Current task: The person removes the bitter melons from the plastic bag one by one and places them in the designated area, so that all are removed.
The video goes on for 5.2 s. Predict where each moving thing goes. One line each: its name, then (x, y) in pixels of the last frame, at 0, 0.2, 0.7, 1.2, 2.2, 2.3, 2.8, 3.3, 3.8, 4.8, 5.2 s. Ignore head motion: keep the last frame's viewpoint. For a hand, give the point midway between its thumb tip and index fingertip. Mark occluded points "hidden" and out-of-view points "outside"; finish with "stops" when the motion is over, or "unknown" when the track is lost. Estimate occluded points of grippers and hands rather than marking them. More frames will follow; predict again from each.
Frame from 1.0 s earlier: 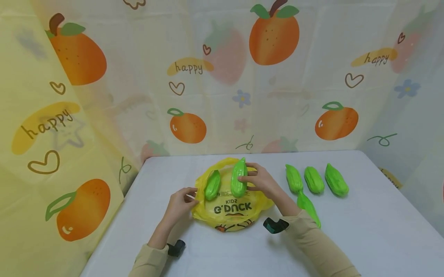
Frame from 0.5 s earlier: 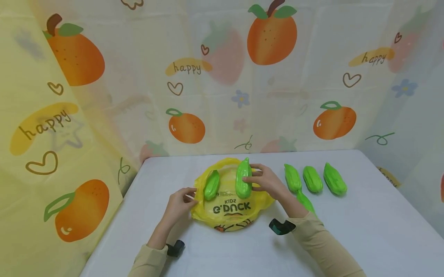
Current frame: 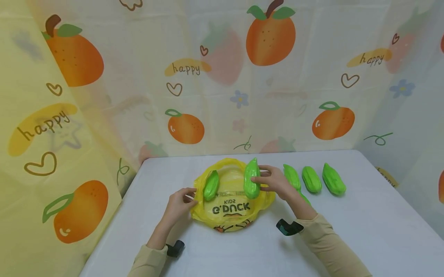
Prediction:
green bitter melon: (252, 179) (255, 179) (264, 180) (274, 179) (294, 181) (297, 182) (307, 185) (319, 189) (325, 195) (325, 211) (324, 212)
right hand: (250, 172) (253, 172) (262, 172) (272, 172) (291, 175) (294, 175) (303, 179) (315, 183) (321, 188) (319, 200) (319, 201)

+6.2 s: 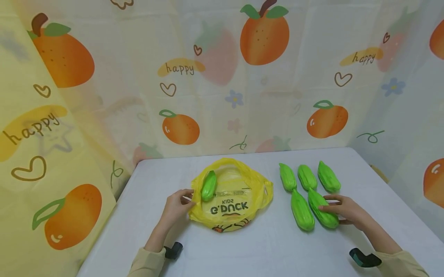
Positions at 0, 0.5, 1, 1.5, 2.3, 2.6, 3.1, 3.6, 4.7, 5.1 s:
right hand: (316, 201) (316, 202) (317, 202) (322, 195) (300, 170) (287, 166) (267, 165) (248, 166) (217, 173) (212, 177)

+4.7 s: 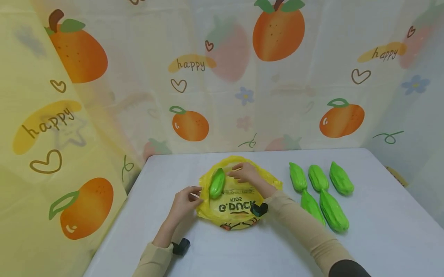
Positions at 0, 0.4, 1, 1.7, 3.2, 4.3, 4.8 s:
green bitter melon: (217, 184) (217, 184) (217, 184) (217, 185) (224, 186) (237, 185) (243, 184)
right hand: (226, 171) (220, 175) (214, 180) (213, 181) (222, 181) (234, 180) (241, 179)

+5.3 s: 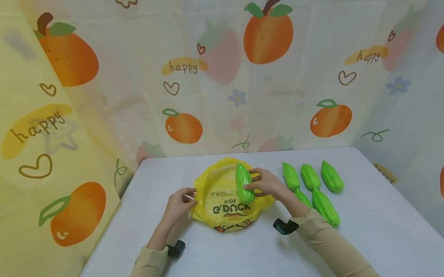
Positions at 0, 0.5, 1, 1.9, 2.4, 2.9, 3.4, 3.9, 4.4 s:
green bitter melon: (245, 184) (255, 183) (268, 182) (298, 181) (316, 185) (333, 190) (346, 199) (350, 209) (351, 211)
right hand: (242, 179) (252, 177) (265, 176) (295, 177) (315, 180) (332, 184) (343, 193) (346, 202) (347, 204)

